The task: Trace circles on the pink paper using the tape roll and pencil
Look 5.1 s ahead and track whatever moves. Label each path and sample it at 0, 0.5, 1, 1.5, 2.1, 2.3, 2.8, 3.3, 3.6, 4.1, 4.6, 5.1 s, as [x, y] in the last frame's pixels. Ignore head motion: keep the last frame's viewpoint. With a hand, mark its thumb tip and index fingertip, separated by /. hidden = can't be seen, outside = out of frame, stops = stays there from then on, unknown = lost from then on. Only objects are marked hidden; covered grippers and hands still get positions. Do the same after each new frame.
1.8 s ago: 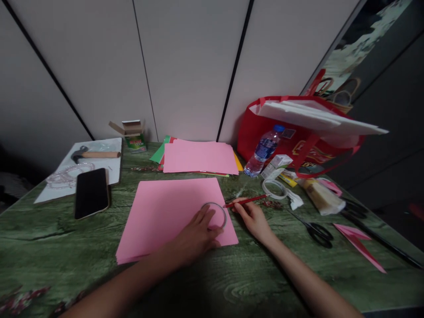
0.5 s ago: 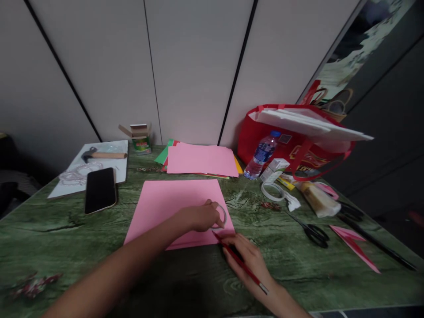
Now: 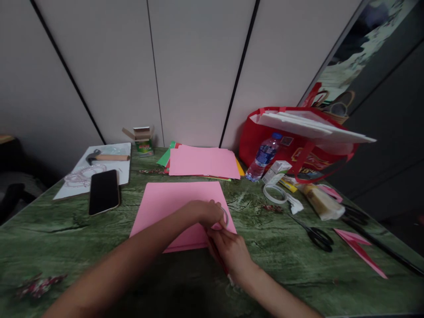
thin tape roll: [217, 218] [217, 219] [216, 217] [216, 219] [216, 219] [215, 218] [204, 210] [155, 191] [170, 195] [204, 216] stops
red pencil: [221, 257] [268, 229] [208, 182] [193, 197] [202, 186] [211, 184] [214, 182] [218, 181] [226, 181] stops
stack of pink paper sheets: [183, 215] [183, 215] [183, 215] [183, 215] [183, 215] [183, 215] [183, 215] [188, 215] [200, 214] stops
left hand: [213, 226]/[221, 234] [211, 225]/[225, 235] [226, 247]/[221, 239] [234, 254]/[223, 242] [231, 251]/[221, 237] [219, 235]/[223, 231] [192, 222]/[199, 221] [154, 199]/[155, 202] [167, 204]/[171, 204] [195, 232]/[202, 231] [197, 232]/[199, 233] [200, 229]/[201, 230]
right hand: [213, 238]/[206, 236] [245, 228]/[243, 227] [202, 192]/[203, 188] [195, 209]/[193, 210] [200, 196]/[201, 197] [206, 187]/[205, 189] [211, 185]/[210, 186] [214, 184]/[214, 186] [224, 184]/[223, 185] stops

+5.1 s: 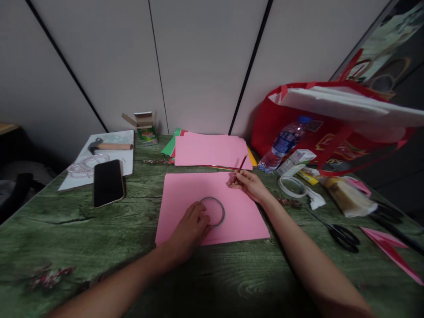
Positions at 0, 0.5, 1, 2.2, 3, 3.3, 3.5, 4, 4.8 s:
red pencil: [238, 170] [218, 173] [203, 179] [237, 182] [252, 233] [246, 253] [242, 268] [224, 276] [216, 259]
left hand: [208, 224]/[209, 225] [209, 226]/[208, 227] [211, 226]/[211, 225] [211, 224]/[216, 211] [212, 223]/[220, 211] [212, 223]/[219, 213] [211, 225]/[221, 208] stops
right hand: [236, 174]/[235, 176] [210, 182]/[211, 178] [199, 190]/[199, 185] [227, 191]/[227, 190] [237, 226]/[231, 220] [235, 243]/[223, 237] [232, 254]/[218, 246] [210, 260]/[202, 251] [211, 249]/[205, 243]

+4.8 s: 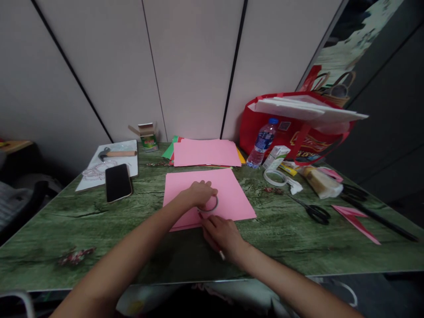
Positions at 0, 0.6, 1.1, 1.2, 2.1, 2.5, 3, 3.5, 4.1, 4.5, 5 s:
thin tape roll: [208, 201] [208, 201] [208, 201] [208, 201] [207, 201] [207, 201] [207, 200] [185, 191] [179, 204] stops
red pencil: [212, 237] [232, 234] [236, 171] [214, 168] [189, 180] [205, 170] [225, 173] stops
left hand: [202, 207]/[214, 196] [204, 205]/[214, 196] [207, 201]/[214, 198] [209, 203]/[214, 200] [207, 205]/[212, 201] [203, 206]/[213, 202] [202, 213]/[203, 211] [177, 199]/[183, 197] [169, 213]/[173, 208] [172, 215]/[163, 188] [172, 210]/[176, 197]
right hand: [207, 229]/[202, 225] [224, 228]/[216, 225] [227, 171]/[226, 176] [207, 169]/[210, 168] [189, 185]/[187, 181] [202, 174]/[203, 168] [223, 170]/[226, 171] stops

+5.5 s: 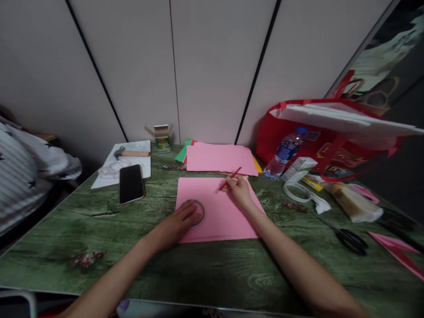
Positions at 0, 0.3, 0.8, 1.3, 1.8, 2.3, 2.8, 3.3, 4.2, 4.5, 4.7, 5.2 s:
red pencil: [229, 179] [198, 179] [190, 182] [208, 182] [221, 189] [227, 214] [226, 245] [218, 255] [201, 267] [193, 257] [200, 259] [216, 254]
left hand: [187, 223]/[201, 217] [188, 225]/[203, 217] [189, 224]/[203, 217] [191, 220]/[204, 211] [188, 219]/[205, 216] [187, 218]/[205, 210] [194, 219]/[203, 215] [193, 216]/[200, 212] [194, 219]/[202, 209] [192, 219]/[201, 209] [193, 218]/[201, 210] [194, 216]/[201, 209]
right hand: [227, 177]/[229, 177] [193, 178]/[197, 176] [187, 185]/[188, 183] [203, 182]/[206, 181] [214, 189]/[219, 189] [216, 211]/[219, 213] [218, 236]/[215, 236] [211, 250]/[205, 250] [191, 257]/[184, 252] [186, 247]/[182, 242] [194, 253]/[188, 249] [210, 252]/[201, 251]

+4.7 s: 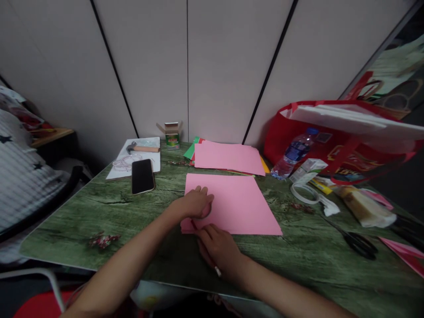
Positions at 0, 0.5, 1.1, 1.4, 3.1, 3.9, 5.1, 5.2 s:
thin tape roll: [201, 207] [201, 207] [202, 208] hidden [203, 202] [230, 199] [228, 204] [227, 205]
red pencil: [206, 248] [222, 244] [236, 175] [191, 179] [247, 178] [239, 194] [238, 199] [237, 200]
left hand: [200, 211]/[208, 204] [201, 209]/[208, 203] [205, 207]/[208, 209] [204, 211]/[209, 208] [200, 214]/[198, 216] [218, 213]/[223, 188] [214, 214]/[218, 188] [214, 214]/[219, 188]
right hand: [201, 243]/[195, 238] [217, 242]/[208, 240] [226, 178]/[226, 181] [185, 185]/[186, 184] [245, 176]/[244, 181] [234, 215]/[229, 190] [232, 221]/[229, 196] [232, 222]/[229, 195]

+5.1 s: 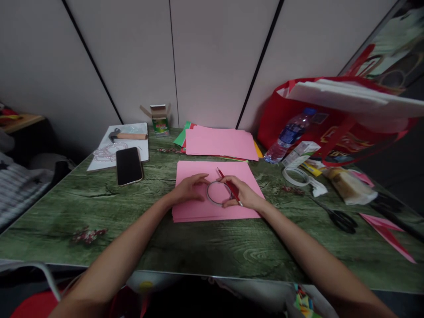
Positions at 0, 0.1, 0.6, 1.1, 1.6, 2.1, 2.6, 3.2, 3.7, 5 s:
red pencil: [229, 186] [229, 187] [229, 187] [229, 188] [229, 188] [228, 188] [228, 187] [230, 188] [230, 188] [256, 223]
left hand: [205, 202]/[210, 175] [206, 202]/[210, 176] [205, 202]/[211, 184] [204, 202]/[212, 187] [205, 202]/[211, 181] [205, 202]/[207, 173] [204, 197]/[205, 171] [201, 194]/[204, 171] [205, 189]/[213, 178] [213, 194]/[224, 188]
right hand: [223, 208]/[221, 183] [223, 209]/[221, 183] [224, 209]/[220, 184] [224, 210]/[219, 184] [224, 210]/[219, 184] [224, 210]/[219, 185] [223, 209]/[220, 185] [224, 210]/[220, 186] [225, 209]/[220, 185] [237, 216]/[231, 208]

